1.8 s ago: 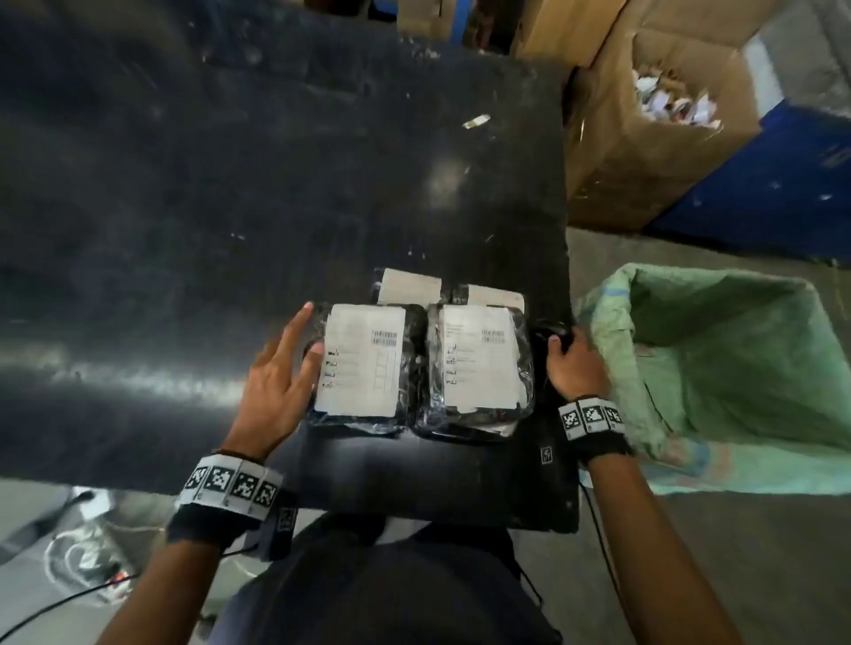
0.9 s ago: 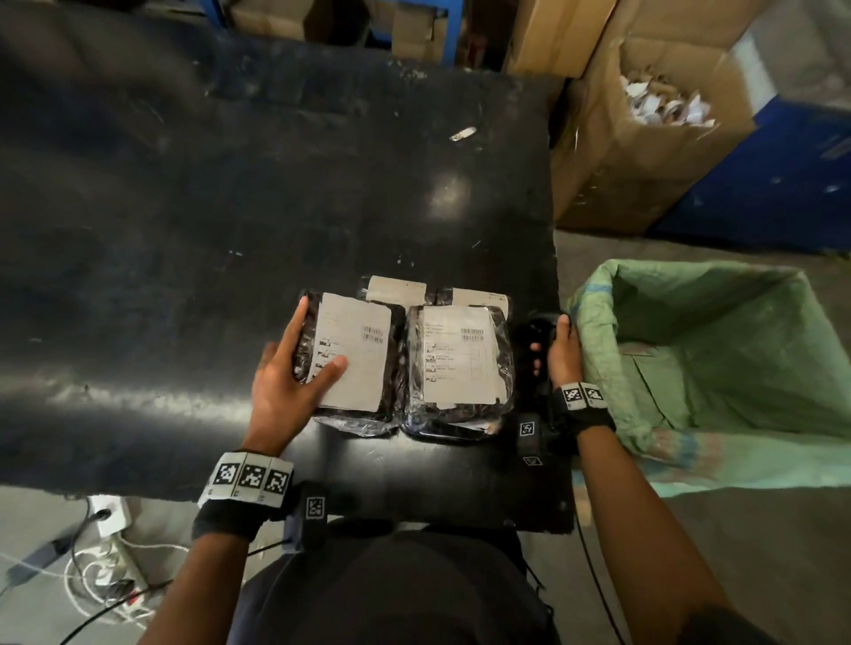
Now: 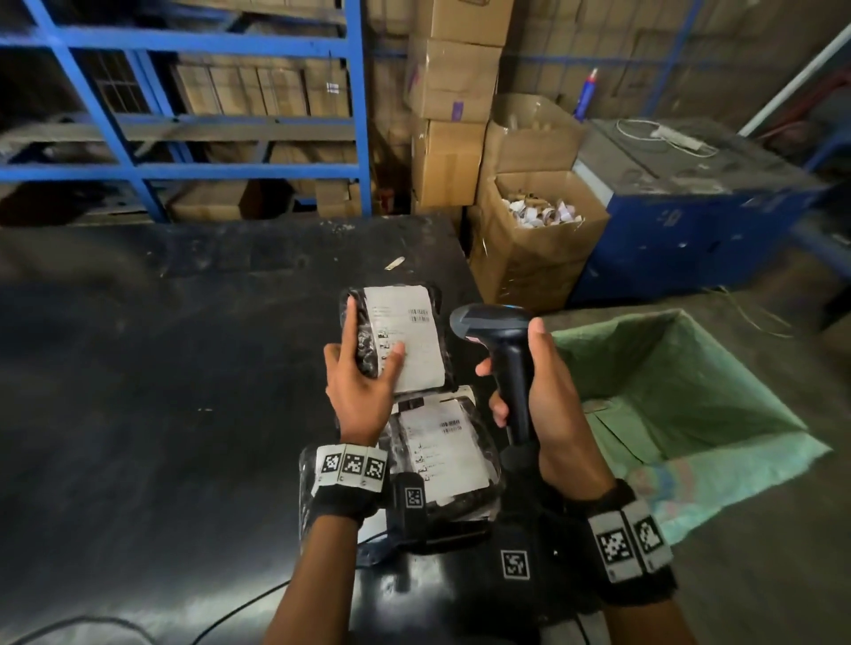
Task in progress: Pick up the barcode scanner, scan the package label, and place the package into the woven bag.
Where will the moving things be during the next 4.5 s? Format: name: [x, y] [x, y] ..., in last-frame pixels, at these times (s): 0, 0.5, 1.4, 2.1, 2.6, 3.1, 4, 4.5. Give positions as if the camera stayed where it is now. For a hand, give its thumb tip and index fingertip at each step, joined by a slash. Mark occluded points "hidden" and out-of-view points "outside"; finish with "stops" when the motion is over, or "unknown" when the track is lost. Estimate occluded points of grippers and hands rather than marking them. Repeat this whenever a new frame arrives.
black handheld barcode scanner: [507, 356] [505, 366] [515, 483] stops
flat black package with white label: [398, 338] [377, 354] [448, 370] [629, 361] [593, 403] [554, 422] [574, 420] [574, 420]
left hand: [401, 345]/[345, 302] [381, 358]/[324, 323] [443, 374]/[393, 338] [590, 358]/[555, 344] [550, 414]/[540, 371] [568, 403]/[543, 373] [445, 437]/[405, 402] [462, 480]/[394, 431]
right hand: [535, 322]/[492, 333] [524, 333]/[495, 337] [536, 408]/[542, 379] [648, 352]/[638, 329] [598, 385]/[593, 376] [568, 417]/[568, 402] [540, 400]/[536, 396] [515, 464]/[525, 447]

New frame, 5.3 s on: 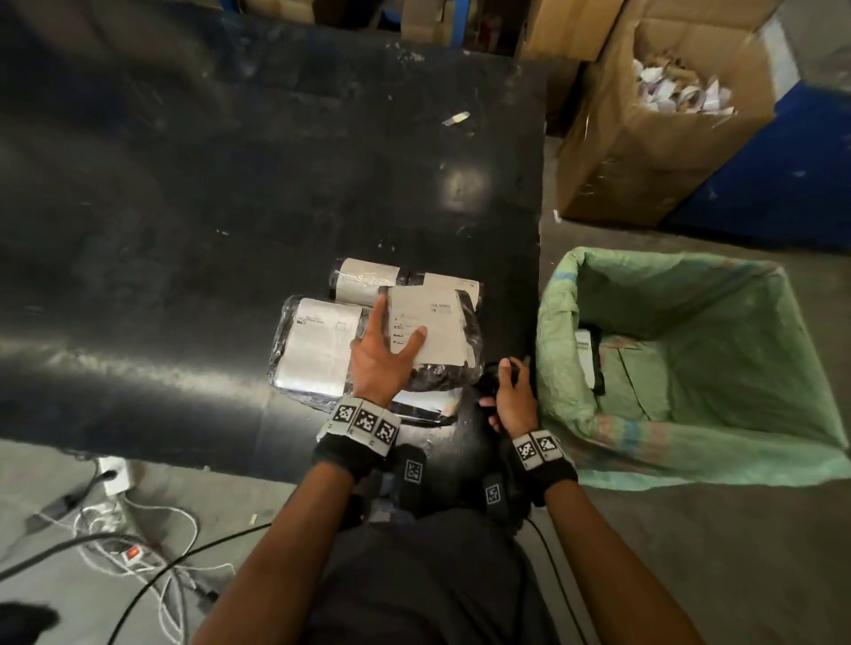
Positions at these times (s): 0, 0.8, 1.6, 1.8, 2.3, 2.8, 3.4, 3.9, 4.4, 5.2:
black handheld barcode scanner: [495, 388] [554, 338] [499, 374] [485, 373] stops
flat black package with white label: [429, 332] [445, 311] [399, 308] [402, 303] [508, 292] [667, 333] [644, 345] [629, 358] [635, 366] [635, 366]
left hand: [422, 329]/[381, 296] [436, 319]/[395, 275] [388, 315]/[346, 276] [394, 309]/[350, 266] [487, 300]/[461, 247] [619, 315]/[594, 280] [577, 342]/[570, 292] [581, 343]/[578, 294] [585, 328]/[580, 293] [326, 372]/[295, 315]
right hand: [502, 358]/[506, 358] [587, 294]/[564, 273] [506, 336]/[512, 338] [498, 346]/[515, 344] [538, 306]/[554, 268] [703, 324]/[706, 291] [664, 336]/[666, 319] [647, 363]/[654, 342] [627, 283]/[629, 290] [480, 354]/[508, 336]

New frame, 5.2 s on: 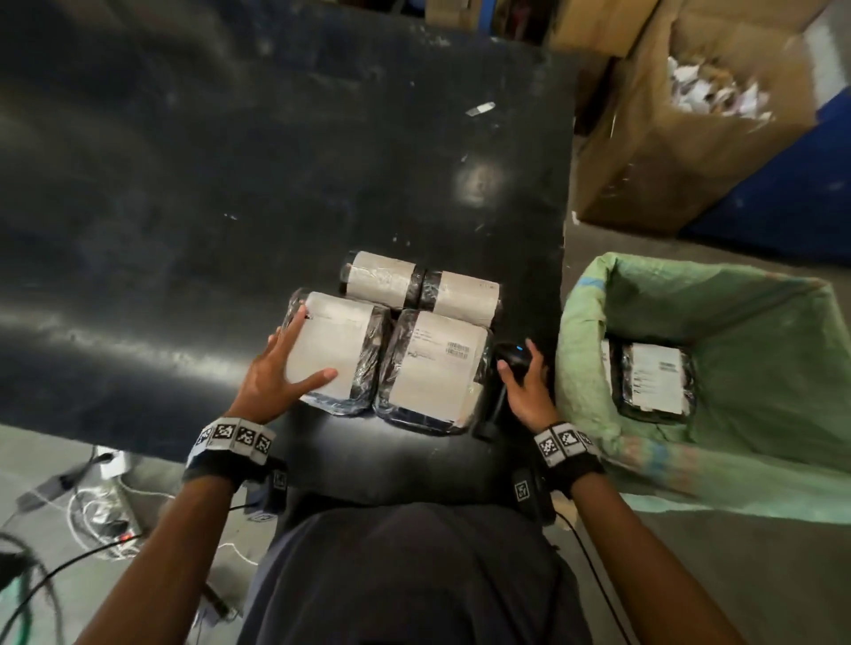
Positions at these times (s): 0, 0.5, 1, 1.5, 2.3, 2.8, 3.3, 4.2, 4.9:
black handheld barcode scanner: [504, 378] [516, 380] [538, 313] [546, 294] [500, 379] [494, 384] stops
flat black package with white label: [332, 348] [346, 335] [371, 272] [425, 253] [398, 312] [503, 308] [680, 325] [590, 359] [604, 366]
left hand: [333, 373]/[303, 310] [336, 332]/[324, 289] [352, 275]/[331, 227] [410, 259]/[380, 213] [379, 321]/[350, 278] [480, 302]/[464, 254] [640, 314]/[619, 268] [618, 352]/[604, 302] [446, 345]/[433, 295]
right hand: [497, 361]/[528, 344] [515, 342]/[531, 338] [572, 274]/[551, 247] [600, 247]/[543, 234] [525, 356]/[538, 351] [562, 328]/[584, 284] [724, 329]/[741, 296] [612, 368]/[620, 346] [517, 356]/[539, 335]

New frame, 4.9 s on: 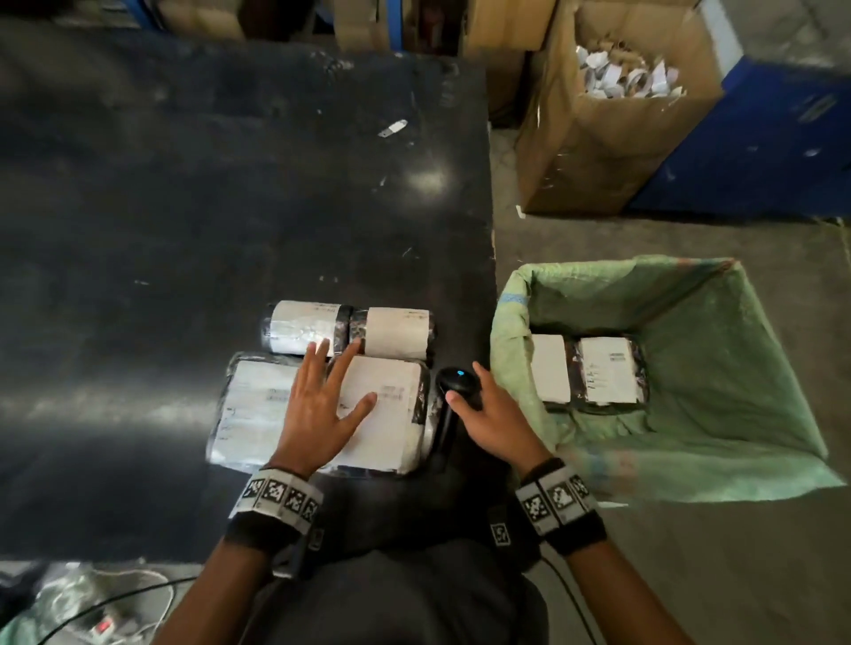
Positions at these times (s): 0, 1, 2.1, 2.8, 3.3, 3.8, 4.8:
black handheld barcode scanner: [453, 403] [467, 401] [484, 363] [470, 412] [452, 415] stops
flat black package with white label: [378, 414] [390, 400] [363, 361] [336, 379] [337, 383] [449, 340] [628, 344]
left hand: [373, 393]/[354, 340] [392, 434]/[357, 371] [352, 384]/[319, 342] [321, 397]/[282, 357] [318, 402]/[279, 358] [422, 354]/[400, 304] [539, 376]/[528, 326]
right hand: [448, 391]/[472, 361] [461, 380]/[470, 369] [507, 343]/[470, 324] [459, 397]/[465, 384] [458, 394]/[488, 366] [482, 356]/[496, 313] [646, 337]/[645, 313]

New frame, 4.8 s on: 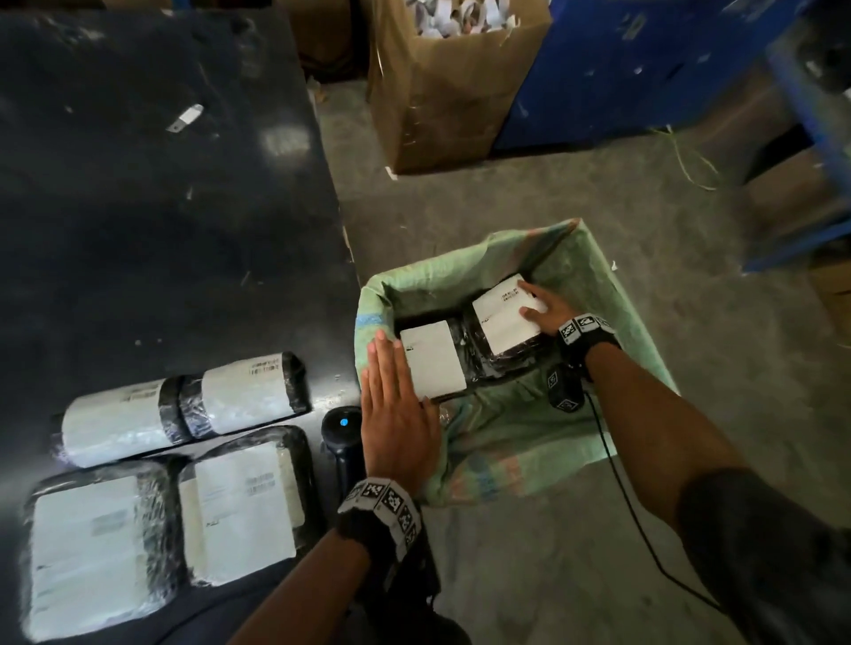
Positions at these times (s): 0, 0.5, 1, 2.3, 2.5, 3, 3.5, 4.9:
black handheld barcode scanner: [346, 446] [346, 446] [346, 446] [360, 439] [338, 443] [230, 485] [238, 500] [340, 457]
flat black package with white label: [509, 317] [502, 336] [512, 336] stops
flat black package with white label: [101, 552] [101, 552] [101, 552] [106, 545] [61, 560] [19, 530] [24, 541] [100, 543]
left hand: [420, 401]/[395, 347] [428, 402]/[403, 344] [291, 415]/[276, 363] [38, 588]/outside outside [2, 585]/outside [14, 587]/outside [69, 582]/outside
right hand: [522, 310]/[518, 283] [515, 346]/[522, 306] [363, 382]/[353, 357] [324, 441]/[337, 415] [303, 452]/[292, 428] [116, 577]/[79, 515] [118, 617]/[84, 527] [259, 497]/[261, 430]

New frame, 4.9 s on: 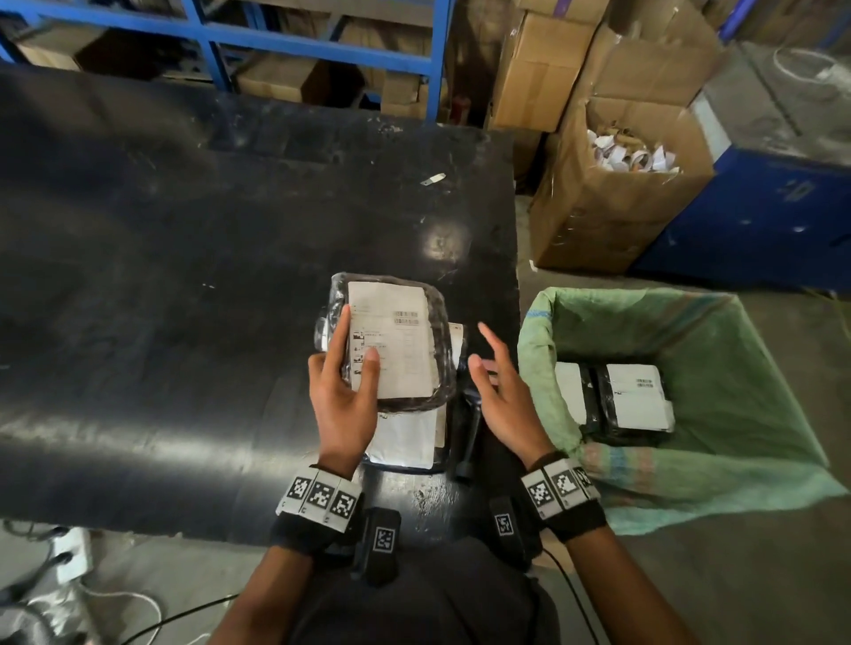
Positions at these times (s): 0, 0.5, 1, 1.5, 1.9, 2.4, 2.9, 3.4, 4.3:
black handheld barcode scanner: [468, 423] [468, 423] [468, 423] [468, 423] [468, 423] [468, 423] [483, 422] [505, 423] [501, 410]
flat black package with white label: [388, 340] [545, 310] [618, 367] [564, 375] [572, 382] stops
flat black package with white label: [407, 432] [407, 432] [407, 432] [407, 432] [407, 432] [407, 432] [417, 416] [417, 414] [402, 360]
left hand: [371, 351]/[340, 313] [512, 323]/[489, 283] [572, 390]/[551, 347] [571, 388]/[554, 348] [476, 358]/[468, 323] [401, 445]/[370, 391] [416, 452]/[386, 394] [414, 419]/[392, 380] [399, 374]/[366, 335]
right hand: [472, 358]/[479, 324] [577, 332]/[591, 295] [633, 357]/[628, 340] [582, 385]/[587, 367] [559, 312]/[553, 304] [470, 392]/[493, 372] [474, 395]/[495, 376] [522, 389]/[516, 377] [508, 365]/[498, 358]

